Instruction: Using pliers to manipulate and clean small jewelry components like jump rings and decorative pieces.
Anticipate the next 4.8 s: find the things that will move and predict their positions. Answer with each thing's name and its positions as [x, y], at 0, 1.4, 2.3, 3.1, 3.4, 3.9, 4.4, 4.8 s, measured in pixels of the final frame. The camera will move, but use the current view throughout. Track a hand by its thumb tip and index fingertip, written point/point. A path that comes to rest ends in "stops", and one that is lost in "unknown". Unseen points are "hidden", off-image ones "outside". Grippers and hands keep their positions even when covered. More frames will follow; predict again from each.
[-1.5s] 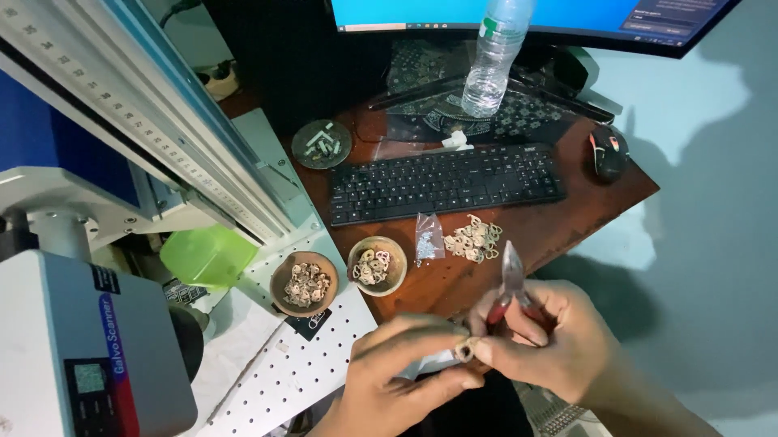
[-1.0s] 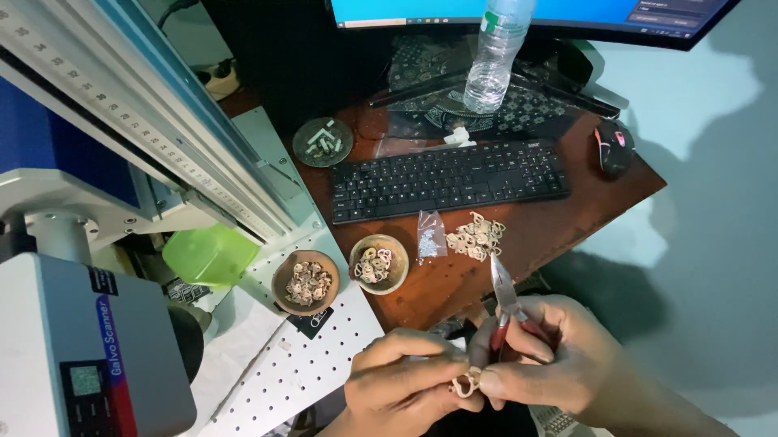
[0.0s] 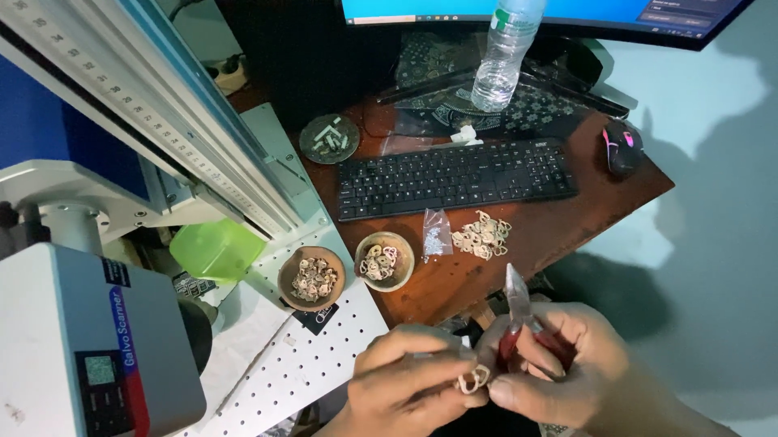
red-handled needle-nose pliers: [523, 318] [538, 353] [542, 355] [541, 387] [538, 400] [542, 398] [542, 391] [532, 359]
small heart-shaped jewelry piece: [473, 379] [480, 406] [481, 406] [476, 402] [477, 404] [475, 402] [476, 395] [475, 388]
left hand: [475, 394]/[470, 356] [487, 398]/[485, 405] [488, 407]/[488, 405] [477, 393]/[483, 403] [474, 390]/[481, 405] [472, 390]/[477, 405] [465, 387]/[473, 395] [469, 386]/[475, 388]
right hand: [494, 383]/[482, 368] [493, 395]/[489, 390] [506, 402]/[573, 398] [499, 393]/[489, 392] [493, 399]/[488, 398] [488, 395]/[487, 403] [501, 409]/[482, 388] [530, 399]/[564, 402]

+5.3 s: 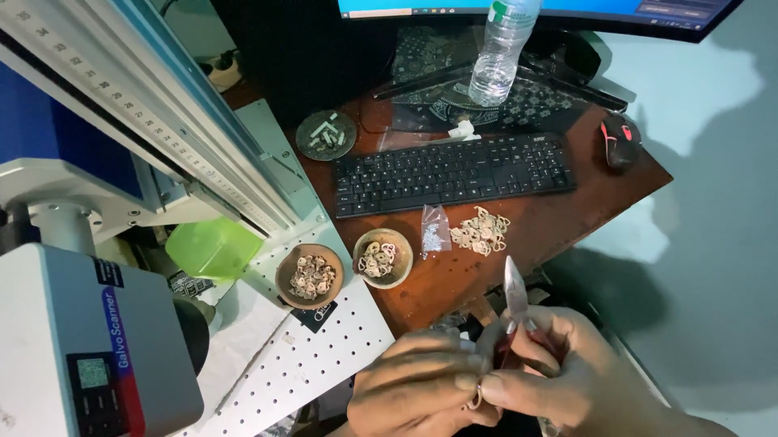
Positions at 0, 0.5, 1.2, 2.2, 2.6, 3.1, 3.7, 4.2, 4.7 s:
red-handled needle-nose pliers: [519, 316] [536, 386] [546, 372] [543, 364] [548, 378] [553, 387] [551, 393] [549, 389] [545, 388]
small heart-shaped jewelry piece: [475, 393] [452, 390] [464, 386] [459, 370] [460, 383] [463, 392] stops
left hand: [486, 409]/[473, 376] [452, 388]/[453, 351] [457, 393]/[469, 346] [460, 373]/[448, 362] [466, 383]/[454, 372] [467, 398]/[459, 380] [467, 403]/[462, 389] [471, 396]/[467, 389] [458, 393]/[457, 387]
right hand: [484, 376]/[558, 361] [530, 390]/[569, 401] [550, 382]/[577, 385] [539, 376]/[565, 376] [538, 386]/[565, 388] [534, 397]/[574, 399] [537, 397]/[580, 411] [543, 396]/[579, 405] [535, 398]/[565, 393]

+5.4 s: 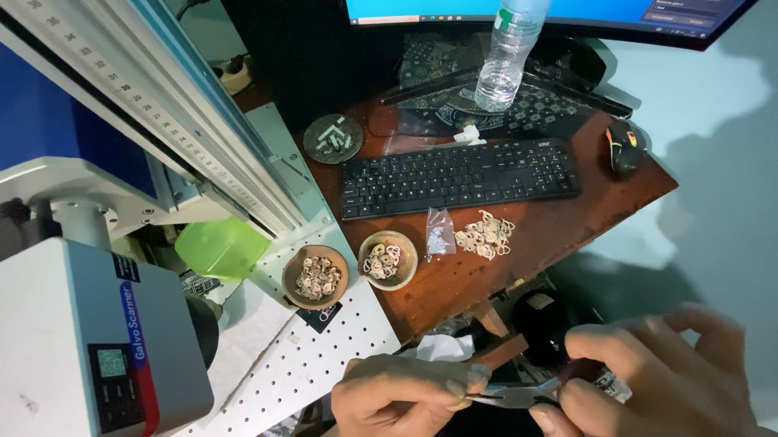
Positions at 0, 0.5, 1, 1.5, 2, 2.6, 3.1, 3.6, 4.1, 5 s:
red-handled needle-nose pliers: [546, 392] [554, 366] [543, 371] [537, 365] [534, 361] [536, 360] [536, 352] [534, 319] [529, 305] [540, 340]
small heart-shaped jewelry piece: [464, 396] [448, 348] [448, 367] [451, 364] [450, 358] [452, 351] [454, 345] [465, 352] [462, 335] [468, 385]
left hand: [465, 394]/[459, 389] [452, 359]/[442, 322] [462, 381]/[451, 334] [465, 379]/[454, 341] [462, 370]/[454, 336] [453, 362]/[448, 331] [458, 353]/[458, 328] [476, 360]/[457, 312] [472, 346]/[445, 296] [470, 389]/[462, 352]
right hand: [538, 399]/[573, 402] [551, 379]/[578, 381] [528, 378]/[548, 381] [529, 374]/[563, 378] [525, 369]/[561, 373] [543, 369]/[570, 377] [517, 372]/[559, 387] [484, 347]/[490, 339] [482, 328]/[494, 333] [493, 377]/[512, 398]

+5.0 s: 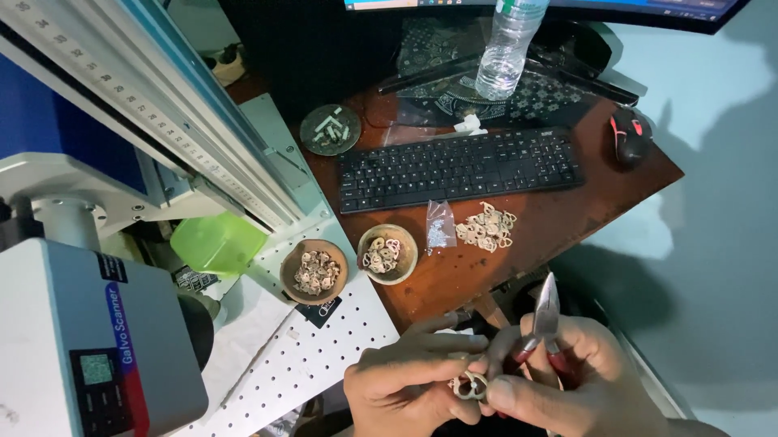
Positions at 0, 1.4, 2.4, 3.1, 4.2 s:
red-handled needle-nose pliers: [543, 336] [551, 338] [558, 388] [565, 413] [554, 374]
small heart-shaped jewelry piece: [469, 385] [480, 386] [469, 395] [483, 409] [468, 366]
left hand: [471, 391]/[463, 353] [477, 383]/[483, 364] [468, 379]/[468, 388] [481, 393]/[482, 411] [470, 362]/[468, 367]
right hand: [495, 375]/[515, 396] [496, 372]/[571, 387] [554, 383]/[580, 420] [538, 404]/[501, 390] [546, 378]/[576, 391]

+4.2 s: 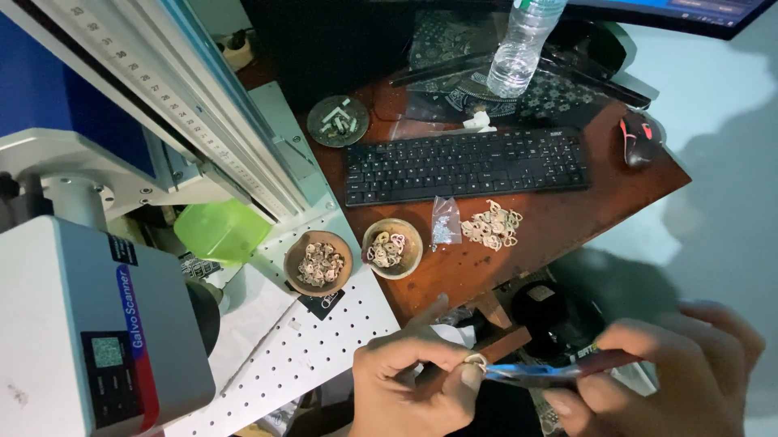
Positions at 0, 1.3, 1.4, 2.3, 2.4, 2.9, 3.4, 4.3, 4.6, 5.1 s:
red-handled needle-nose pliers: [563, 374] [574, 354] [575, 353] [584, 355] [585, 356] [581, 365] [580, 372] [578, 384] [577, 384] [567, 377]
small heart-shaped jewelry piece: [475, 363] [492, 348] [494, 347] [490, 345] [486, 343] [496, 366] [504, 377] [502, 382] [502, 383] [494, 369]
left hand: [477, 359]/[475, 364] [491, 356]/[502, 349] [490, 354]/[508, 351] [480, 355]/[493, 298] [472, 354]/[489, 314] [490, 373]/[508, 336] [497, 389]/[505, 344] [494, 396]/[503, 349] [488, 393]/[501, 347] [491, 380]/[499, 338]
right hand: [556, 377]/[584, 392] [572, 368]/[610, 387] [573, 364]/[606, 380] [576, 365]/[611, 381] [581, 365]/[618, 388] [573, 378]/[612, 398] [579, 378]/[618, 360] [587, 411]/[619, 399] [581, 403]/[634, 412] [570, 399]/[615, 411]

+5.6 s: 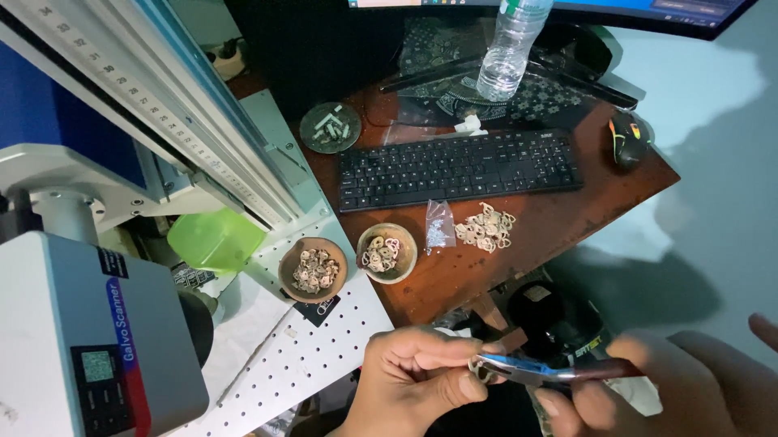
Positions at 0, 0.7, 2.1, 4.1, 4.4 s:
red-handled needle-nose pliers: [554, 376] [550, 384] [545, 372] [503, 335] [501, 330]
small heart-shaped jewelry piece: [481, 369] [475, 365] [466, 352] [462, 308] [464, 306]
left hand: [482, 380]/[477, 345] [479, 380]/[471, 347] [473, 369]/[457, 338] [465, 329]/[453, 291] [471, 331]/[468, 300]
right hand: [564, 412]/[585, 388] [547, 408]/[599, 425] [545, 398]/[594, 414] [525, 347]/[515, 363] [523, 339]/[516, 356]

